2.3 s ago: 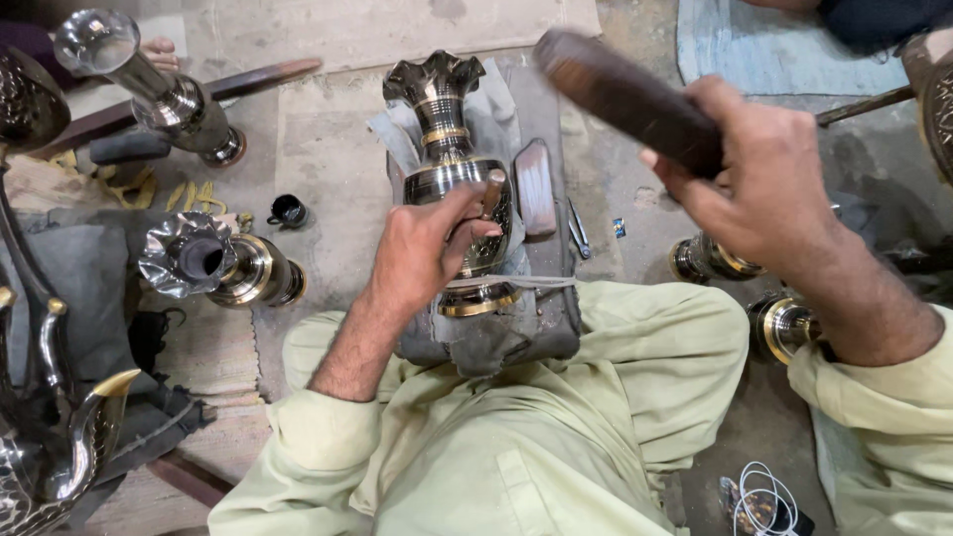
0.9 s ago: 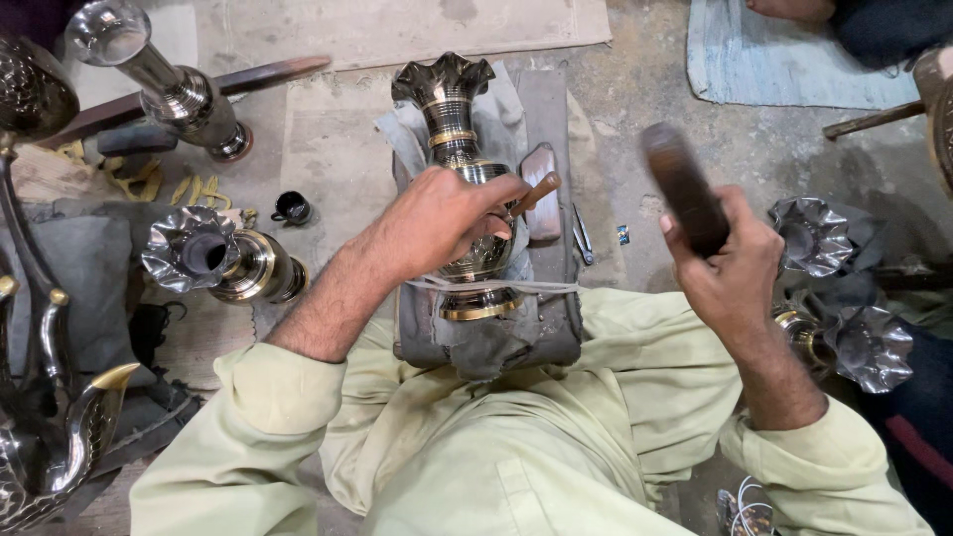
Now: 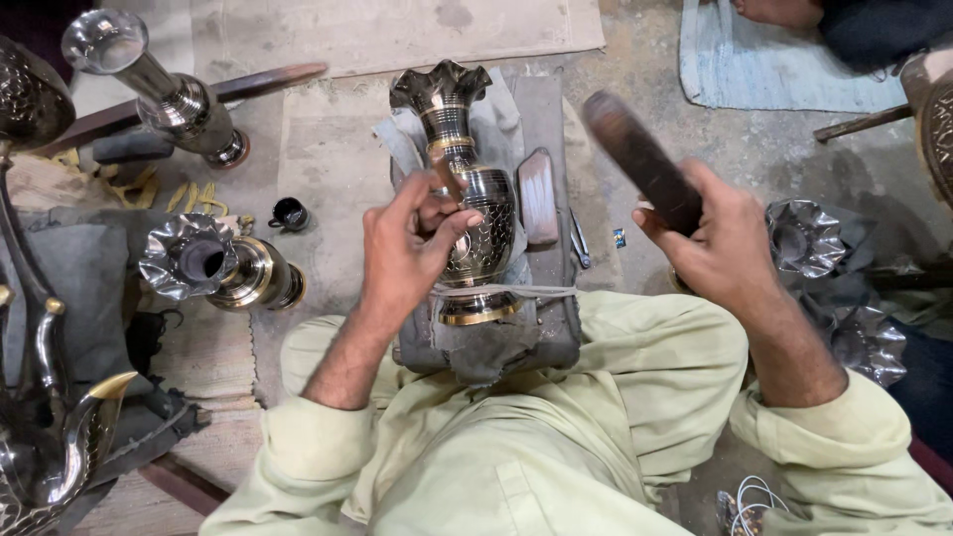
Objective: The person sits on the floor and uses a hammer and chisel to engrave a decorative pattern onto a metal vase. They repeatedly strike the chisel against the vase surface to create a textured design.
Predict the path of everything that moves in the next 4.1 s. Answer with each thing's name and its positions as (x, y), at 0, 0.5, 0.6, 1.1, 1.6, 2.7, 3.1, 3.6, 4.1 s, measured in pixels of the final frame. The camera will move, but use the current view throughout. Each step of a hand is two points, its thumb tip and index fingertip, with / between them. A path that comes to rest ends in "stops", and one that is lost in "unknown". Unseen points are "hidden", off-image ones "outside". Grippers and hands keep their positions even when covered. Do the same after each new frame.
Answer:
dark wooden hammer stick: (663, 186) (620, 119) (632, 121) (690, 101) (659, 167) (687, 185) (624, 97) (659, 93) (694, 111)
small brown chisel: (451, 183) (451, 202) (462, 192) (479, 188) (509, 191) (448, 186) (449, 183) (474, 167) (504, 168)
left hand: (474, 212)/(453, 182) (473, 216)/(445, 203) (477, 214)/(453, 194) (473, 216)/(468, 178) (503, 221)/(498, 190) (467, 201)/(450, 165) (469, 204)/(442, 184) (483, 199)/(464, 160) (495, 207)/(490, 172)
right hand: (642, 217)/(666, 198) (609, 136)/(591, 107) (622, 133)/(596, 98) (660, 125)/(685, 69) (676, 195)/(673, 150) (671, 201)/(653, 163) (618, 112)/(630, 76) (650, 108)/(649, 71) (665, 145)/(685, 117)

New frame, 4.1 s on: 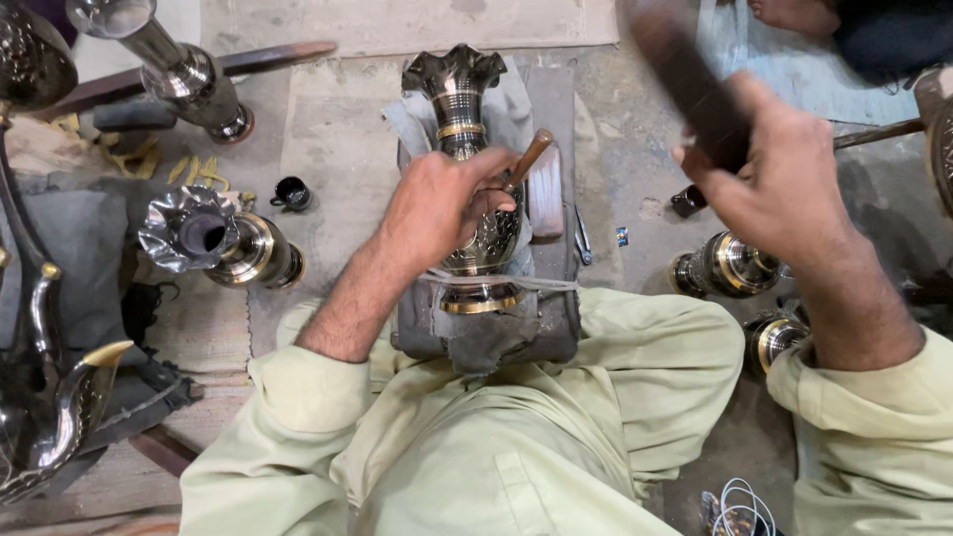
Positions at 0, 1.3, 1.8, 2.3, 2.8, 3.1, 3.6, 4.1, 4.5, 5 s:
dark wooden hammer stick: (715, 119) (628, 100) (600, 70) (655, 114) (655, 135) (607, 173) (628, 330) (590, 417) stops
small brown chisel: (521, 167) (442, 163) (477, 170) (490, 172) (406, 160) (430, 166) (364, 209) (395, 216) (402, 205) (405, 209)
left hand: (510, 205)/(508, 170) (471, 190)/(449, 162) (479, 195)/(469, 154) (469, 199)/(487, 156) (440, 179)/(421, 154) (463, 196)/(443, 167) (381, 223)/(381, 210) (442, 239)/(413, 219) (478, 246)/(408, 211) (484, 243)/(415, 201)
right hand: (683, 152)/(704, 125) (648, 110)/(654, 75) (641, 92)/(619, 53) (667, 117)/(658, 78) (653, 157)/(638, 111) (609, 204)/(624, 178) (601, 335)/(607, 323) (569, 247)/(575, 217) (519, 183)/(495, 157) (528, 200)/(505, 166)

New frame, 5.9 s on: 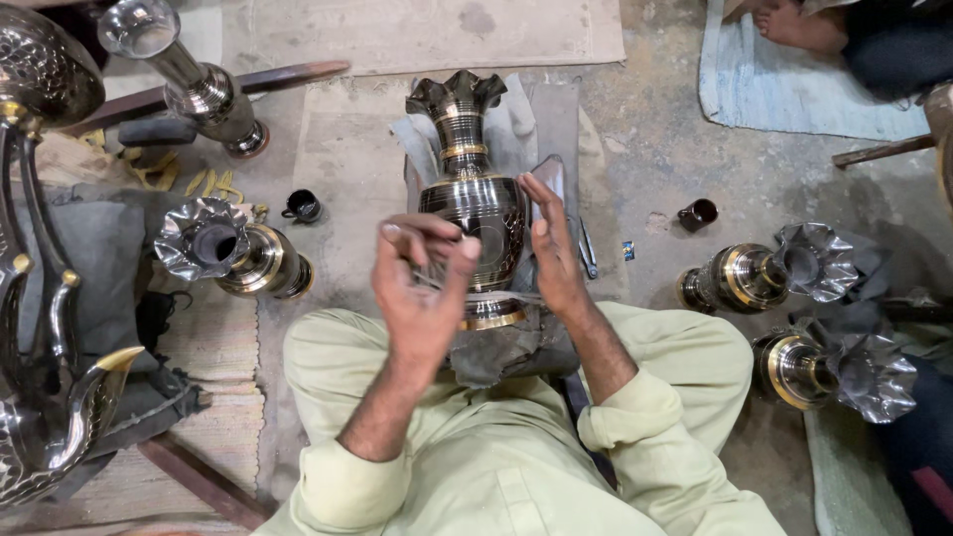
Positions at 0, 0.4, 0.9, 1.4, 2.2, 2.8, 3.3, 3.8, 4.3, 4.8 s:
dark wooden hammer stick: (587, 429) (587, 429) (587, 429) (619, 394) (657, 353) (761, 194) (741, 179) (705, 180) (698, 222) (624, 220)
small brown chisel: (414, 265) (460, 298) (537, 355) (655, 441) (527, 162) (541, 180) (538, 182) (534, 186) (418, 149) (446, 214)
left hand: (479, 239)/(443, 225) (687, 501)/(680, 477) (642, 492)/(705, 515) (651, 446)/(634, 433) (513, 206)/(514, 169) (525, 210)/(533, 175) (523, 209)/(527, 178) (513, 217)/(519, 187) (448, 189)/(438, 160) (474, 225)/(452, 213)
right hand: (544, 221)/(530, 173) (596, 260)/(584, 226) (629, 308)/(620, 285) (603, 324)/(605, 309) (619, 340)/(610, 324) (681, 213)/(696, 168) (678, 209)/(690, 165) (687, 212)/(689, 169) (652, 260)/(651, 218) (602, 255)/(605, 209)

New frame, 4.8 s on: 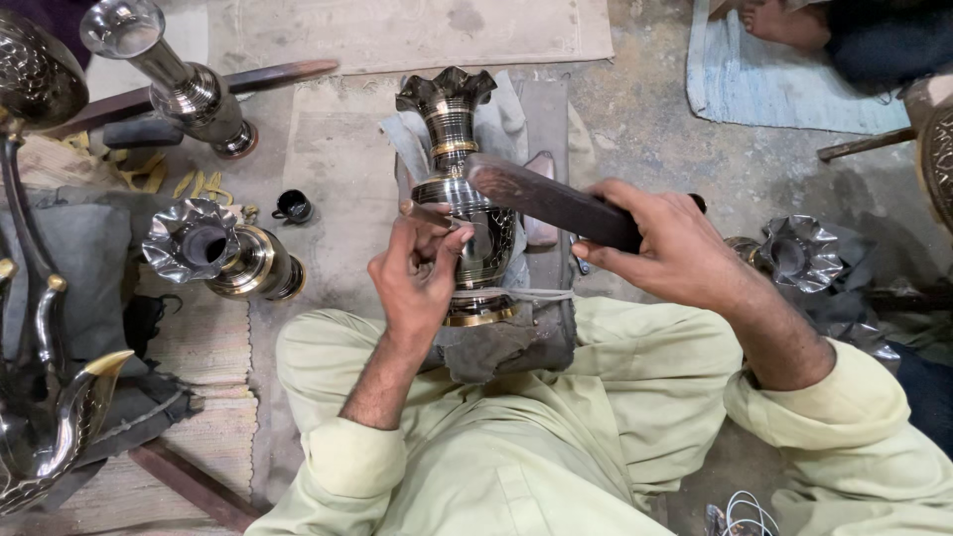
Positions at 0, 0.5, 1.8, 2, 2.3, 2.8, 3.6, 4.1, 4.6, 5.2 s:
dark wooden hammer stick: (603, 220) hidden (680, 152) (694, 152) (740, 150) hidden (665, 255) (661, 218) (623, 199) (518, 164)
small brown chisel: (435, 219) (485, 213) (452, 236) (461, 216) (456, 209) (503, 207) (539, 237) (518, 215) (486, 210) (432, 235)
left hand: (462, 229)/(440, 218) (471, 232)/(481, 203) (468, 235)/(454, 227) (479, 231)/(455, 217) (482, 224)/(462, 203) (497, 232)/(490, 214) (506, 254)/(529, 232) (493, 240)/(506, 213) (470, 233)/(478, 203) (455, 239)/(437, 233)
right hand: (589, 257)/(591, 212) (641, 189)/(615, 139) (609, 171)/(583, 146) (611, 154)/(576, 118) (642, 168)/(624, 133) (668, 199)/(657, 154) (655, 279)/(669, 239) (660, 237)/(670, 205) (664, 206)/(649, 165) (553, 159)/(520, 134)

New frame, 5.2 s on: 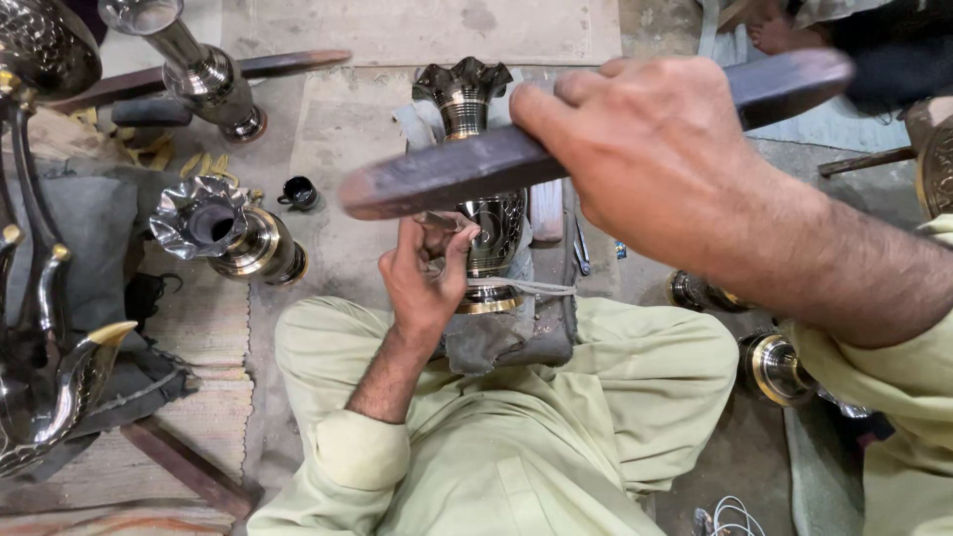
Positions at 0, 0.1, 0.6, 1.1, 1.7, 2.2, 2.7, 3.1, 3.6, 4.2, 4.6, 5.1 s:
dark wooden hammer stick: (596, 134) (617, 120) (629, 125) (618, 116) (708, 136) (679, 188) (734, 198) (668, 217) (661, 223) (702, 182) (669, 151) (589, 99)
small brown chisel: (444, 223) (446, 231) (452, 218) (458, 204) (507, 165) (542, 190) (541, 186) (535, 182) (547, 196) (530, 184) (499, 173) (445, 198)
left hand: (466, 229)/(449, 222) (467, 231)/(443, 217) (460, 226)/(434, 211) (475, 207)/(453, 201) (507, 195)/(495, 164) (528, 216)/(534, 185) (519, 217)/(526, 184) (520, 212)/(528, 177) (516, 218)/(533, 192) (509, 217)/(517, 184) (484, 204)/(487, 171) (469, 209)/(449, 205)
right hand: (578, 150)/(547, 123) (548, 154)/(537, 130) (570, 149)/(537, 118) (603, 123)/(563, 89) (696, 167)/(686, 111) (676, 214)/(688, 173) (677, 209)/(704, 200) (673, 241)/(682, 209) (665, 238)/(678, 210) (661, 201)/(692, 186) (671, 179)/(656, 126) (590, 120)/(557, 80)

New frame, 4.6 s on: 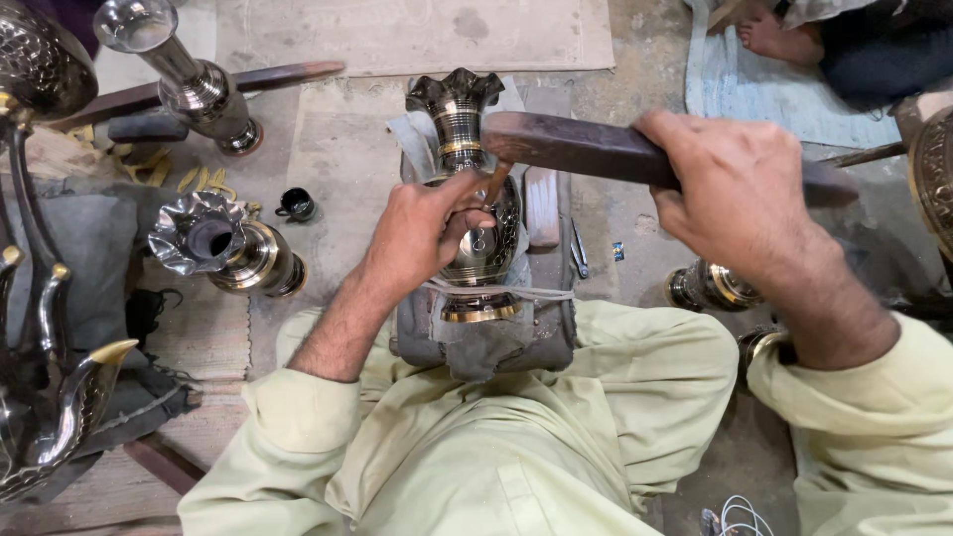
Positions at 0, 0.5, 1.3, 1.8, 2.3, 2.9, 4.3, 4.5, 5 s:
dark wooden hammer stick: (663, 159) (579, 113) (616, 104) (605, 156) (651, 214) (657, 154) (618, 244) (638, 253) (695, 225)
small brown chisel: (494, 185) (441, 211) (448, 225) (381, 201) (512, 203) (474, 197) (533, 191) (557, 204) (560, 205)
left hand: (480, 216)/(482, 183) (465, 221)/(445, 218) (468, 229)/(443, 222) (417, 210)/(390, 181) (500, 233)/(509, 196) (481, 222)/(466, 193) (525, 228)/(529, 188) (532, 236)/(547, 197) (527, 229)/(546, 197)
right hand: (665, 187)/(649, 135) (581, 133)/(547, 95) (554, 125)/(526, 103) (617, 190)/(612, 144) (624, 233)/(650, 197) (651, 176)/(630, 126) (597, 287)/(601, 257) (610, 282)/(623, 266) (672, 237)/(699, 216)

